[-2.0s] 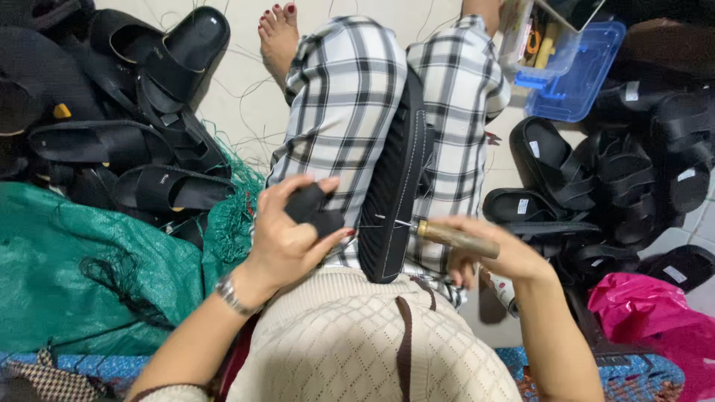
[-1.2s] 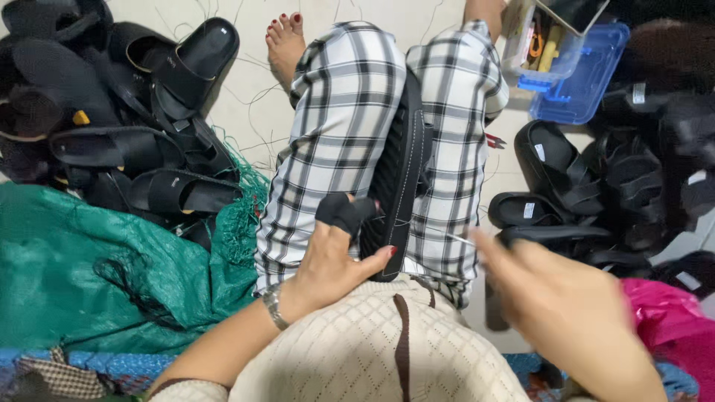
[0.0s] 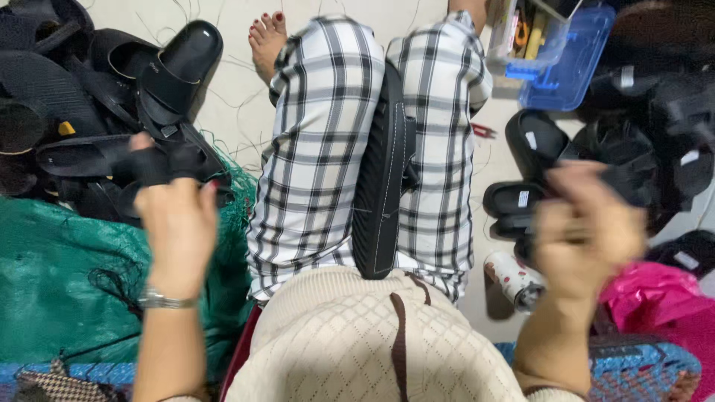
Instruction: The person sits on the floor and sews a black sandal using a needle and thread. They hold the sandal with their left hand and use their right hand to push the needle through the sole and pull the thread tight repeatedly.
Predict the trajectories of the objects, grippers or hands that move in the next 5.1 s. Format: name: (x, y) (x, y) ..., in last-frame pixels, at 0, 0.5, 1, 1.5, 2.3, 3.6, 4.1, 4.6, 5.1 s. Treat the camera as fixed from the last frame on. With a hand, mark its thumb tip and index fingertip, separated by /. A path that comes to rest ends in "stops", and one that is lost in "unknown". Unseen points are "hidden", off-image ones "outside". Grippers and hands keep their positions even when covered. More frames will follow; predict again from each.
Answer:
wooden-handled sewing awl: (574, 234) (468, 212) (497, 182) (434, 209) (427, 213) (479, 234) (494, 248) (456, 240) (471, 217)
left hand: (212, 189)/(188, 148) (364, 251)/(358, 268) (228, 166)/(221, 198) (364, 248)/(367, 142) (372, 248)/(377, 150) (378, 235)/(351, 181) (387, 245)/(366, 179) (393, 242)/(369, 177) (325, 199)/(327, 186)
right hand: (569, 196)/(559, 173) (429, 226)/(424, 233) (472, 184)/(450, 163) (438, 213)/(399, 201) (425, 213)/(393, 198) (480, 251)/(444, 218) (477, 277)/(467, 273) (431, 256)/(422, 259) (461, 189)/(456, 182)

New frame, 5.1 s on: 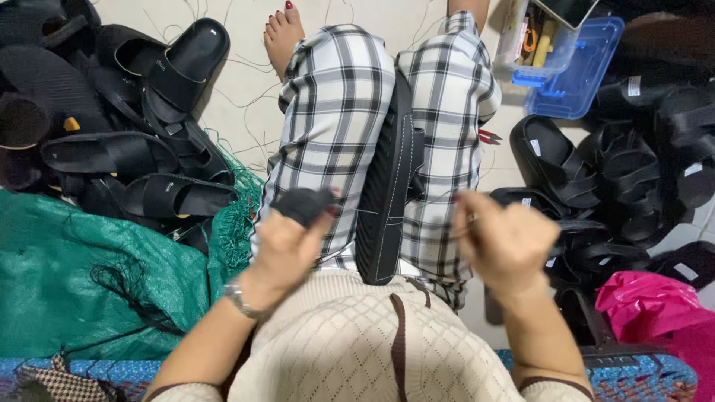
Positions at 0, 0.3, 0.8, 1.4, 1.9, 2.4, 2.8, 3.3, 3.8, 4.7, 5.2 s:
wooden-handled sewing awl: (475, 232) (454, 239) (469, 273) (428, 241) (456, 243) (464, 183) (449, 215) (445, 214) (432, 215) (431, 219) (451, 222)
thin sewing thread: (391, 218) (394, 223) (395, 226) (390, 223) (399, 228) (394, 230) (405, 214) (432, 219) (432, 219) (374, 218) (368, 215)
left hand: (331, 211)/(334, 198) (360, 236)/(334, 191) (388, 250)/(361, 183) (346, 224)/(342, 213) (351, 249)/(320, 249) (352, 284)/(323, 294) (278, 161)/(236, 98) (377, 254)/(386, 152) (383, 251)/(387, 152) (370, 227)/(367, 209) (356, 217)/(359, 195)
right hand: (465, 205)/(461, 197) (412, 245)/(427, 217) (445, 272)/(452, 272) (425, 220)/(413, 212) (430, 240)/(426, 237) (428, 170)/(430, 180) (447, 225)/(419, 207) (442, 225)/(407, 209) (432, 231)/(396, 206) (421, 229)/(412, 213) (401, 259)/(403, 258)

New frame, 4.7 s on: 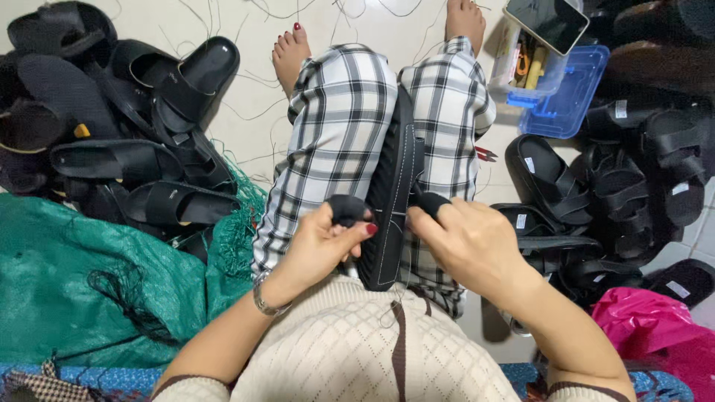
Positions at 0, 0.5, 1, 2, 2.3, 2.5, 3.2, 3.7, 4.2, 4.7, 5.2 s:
wooden-handled sewing awl: (430, 219) (449, 221) (443, 222) (465, 228) (444, 244) (454, 244) (483, 219) (509, 169) (446, 213) (448, 218) (438, 209)
thin sewing thread: (378, 214) (372, 212) (397, 219) (398, 220) (404, 216) (394, 214) (404, 219) (398, 213) (383, 212) stops
left hand: (371, 228)/(369, 211) (358, 217)/(361, 197) (389, 251)/(371, 247) (393, 248)/(379, 191) (378, 240)/(374, 210) (355, 230)/(358, 220) (350, 251)/(370, 220) (311, 279)/(340, 259) (376, 250)/(384, 151) (389, 252)/(395, 157) (387, 254)/(385, 152)
right hand: (421, 228)/(412, 214) (401, 257)/(403, 256) (404, 236)/(425, 219) (431, 245)/(427, 243) (444, 236)/(432, 229) (446, 223)/(434, 211) (458, 231)/(449, 244) (487, 167)/(485, 143) (442, 226)/(411, 205) (453, 240)/(412, 205) (422, 222)/(408, 199)

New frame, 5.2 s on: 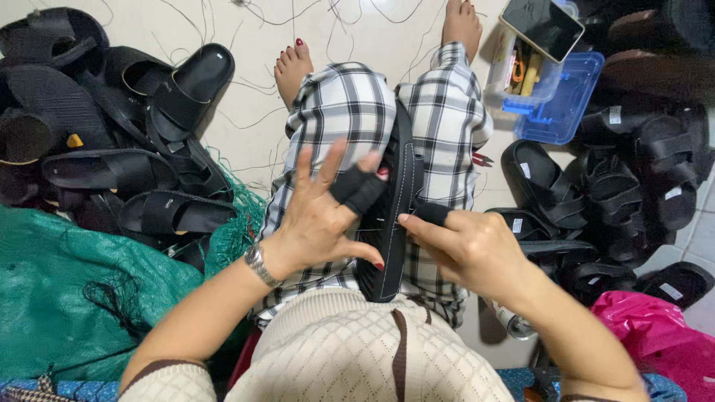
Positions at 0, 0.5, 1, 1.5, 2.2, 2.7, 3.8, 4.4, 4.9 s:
wooden-handled sewing awl: (436, 227) (426, 231) (481, 266) (513, 241) (584, 233) (485, 243) (449, 224) (433, 219) (431, 229)
thin sewing thread: (380, 228) (378, 227) (404, 227) (405, 225) (397, 225) (406, 227) (387, 223) (383, 223) (380, 224)
left hand: (385, 271)/(383, 171) (370, 236)/(371, 216) (373, 259)/(347, 225) (399, 271)/(380, 205) (246, 188)/(217, 200) (373, 278)/(377, 283) (384, 262)/(390, 161) (391, 258)/(391, 167) (371, 242)/(374, 221)
right hand: (420, 239)/(405, 217) (423, 238)/(417, 234) (442, 270)/(444, 229) (492, 228)/(486, 216) (581, 205)/(575, 197) (465, 250)/(456, 257) (444, 239)/(416, 214) (429, 240)/(403, 214) (423, 238)/(425, 233)

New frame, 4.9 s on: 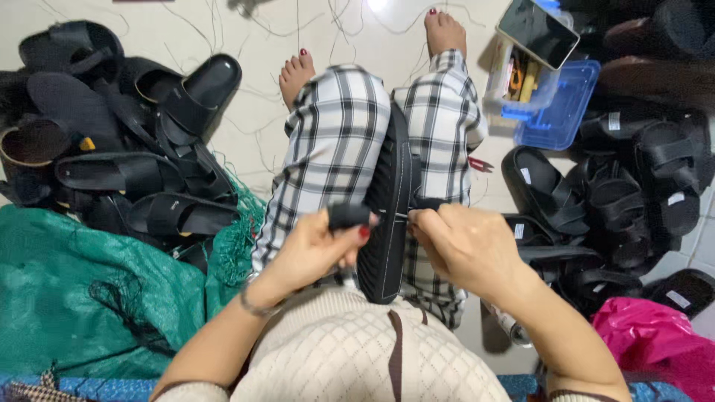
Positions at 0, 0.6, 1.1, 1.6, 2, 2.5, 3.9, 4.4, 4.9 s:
wooden-handled sewing awl: (427, 219) (485, 248) (470, 231) (437, 242) (568, 224) (475, 206) (440, 208) (433, 208) (436, 212)
thin sewing thread: (378, 214) (395, 212) (397, 212) (399, 211) (391, 212) (401, 213) (380, 206) (376, 218) (390, 206)
left hand: (368, 232)/(372, 212) (375, 237)/(341, 192) (399, 243)/(382, 179) (378, 230)/(369, 191) (248, 184)/(238, 152) (379, 251)/(369, 249) (390, 239)/(392, 152) (366, 235)/(361, 219) (398, 235)/(370, 207)
right hand: (419, 228)/(421, 223) (446, 259)/(452, 216) (435, 261)/(444, 236) (440, 223)/(423, 218) (563, 191)/(555, 167) (448, 210)/(439, 224) (440, 231)/(409, 198) (431, 220)/(425, 201) (441, 220)/(410, 206)

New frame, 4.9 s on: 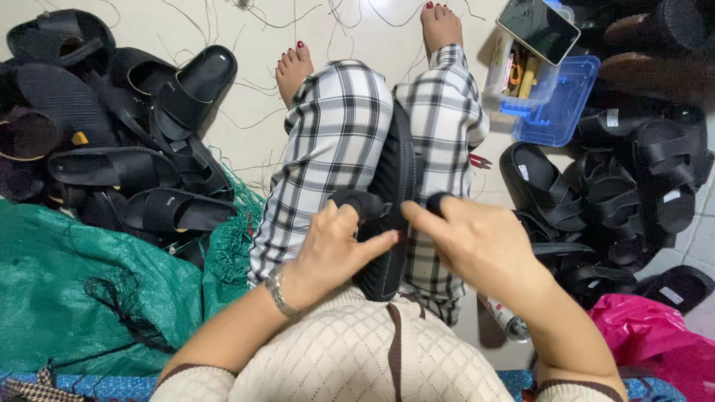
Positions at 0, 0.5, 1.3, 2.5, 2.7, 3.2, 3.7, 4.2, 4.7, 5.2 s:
black sandal with white stitching: (391, 202) (390, 206) (385, 197) (382, 199) (378, 191) (377, 198) (385, 190) stops
wooden-handled sewing awl: (433, 216) (452, 229) (565, 171) (405, 190) (396, 191) (564, 190) (439, 216) (441, 224) (421, 222) (419, 216)
left hand: (395, 238)/(367, 210) (389, 247)/(369, 181) (256, 162)/(231, 193) (399, 293)/(363, 237) (389, 275)/(358, 235) (197, 177)/(201, 180) (376, 244)/(385, 148) (380, 248)/(389, 158) (382, 254)/(377, 159) (377, 237)/(377, 220)
right hand: (438, 223)/(407, 209) (413, 230)/(411, 222) (560, 148)/(565, 132) (378, 185)/(404, 130) (374, 178)/(394, 124) (543, 190)/(570, 161) (439, 230)/(406, 208) (443, 246)/(406, 208) (417, 233)/(399, 208) (417, 220)/(409, 212)

